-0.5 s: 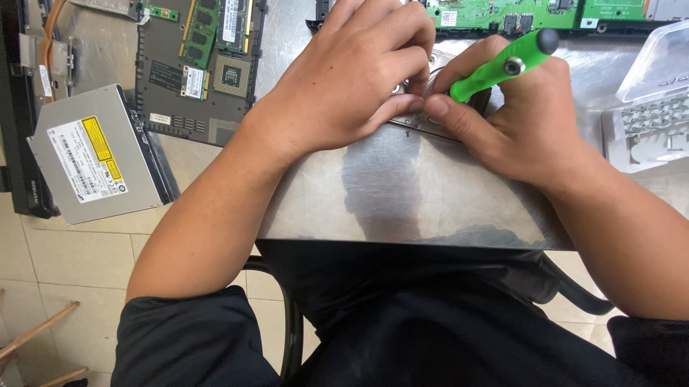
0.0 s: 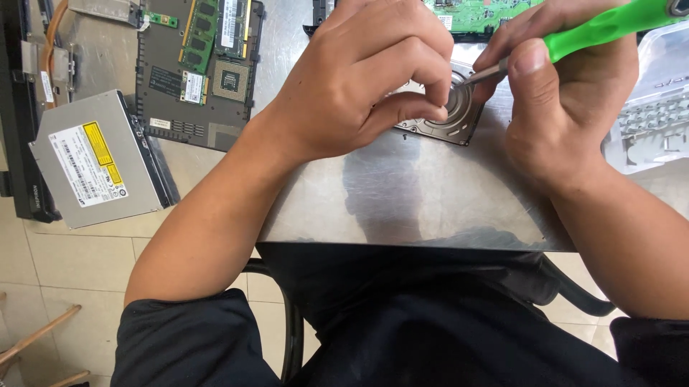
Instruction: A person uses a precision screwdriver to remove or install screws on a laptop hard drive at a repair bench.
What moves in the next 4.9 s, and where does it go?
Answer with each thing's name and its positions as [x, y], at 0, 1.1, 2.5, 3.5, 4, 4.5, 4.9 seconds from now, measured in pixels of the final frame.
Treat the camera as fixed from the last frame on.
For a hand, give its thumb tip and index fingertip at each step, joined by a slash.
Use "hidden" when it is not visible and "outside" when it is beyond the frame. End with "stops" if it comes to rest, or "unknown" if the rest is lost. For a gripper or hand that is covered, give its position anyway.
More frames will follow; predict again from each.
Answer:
silver laptop hard drive: [433, 91] [427, 95] [438, 75] [456, 34] [452, 29] [488, 53] [461, 36]
green precision screwdriver: [571, 41] [536, 46] [639, 5] [628, 41] [612, 69] [662, 115] [658, 64]
left hand: [460, 93]/[431, 96] [390, 147]/[402, 120] [385, 115]/[427, 36] [390, 13]/[387, 8] [391, 11]/outside [430, 83]/[432, 78] [425, 67]/outside
right hand: [526, 41]/[518, 42] [482, 54]/[487, 52] outside/[609, 2] [494, 98]/[555, 78] [481, 89]/[545, 86] [534, 48]/[606, 87] [523, 63]/[596, 58]

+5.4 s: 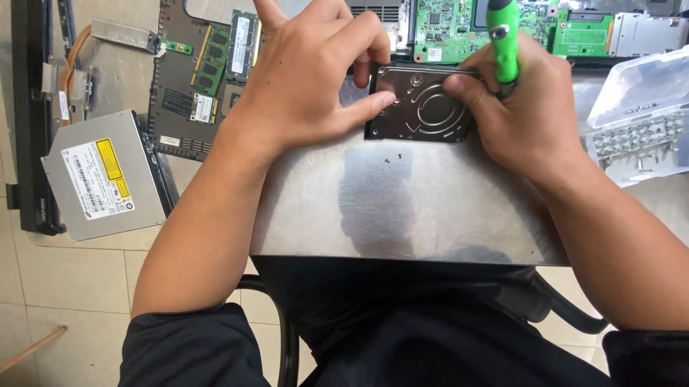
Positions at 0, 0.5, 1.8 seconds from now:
silver laptop hard drive: [420, 104] [411, 111] [395, 130]
green precision screwdriver: [504, 52] [477, 68] [507, 166]
left hand: [390, 97]/[376, 63] [384, 97]/[360, 69] [381, 88]/[380, 81]
right hand: [450, 77]/[469, 79] [434, 88]/[472, 93] [504, 182]/[531, 166]

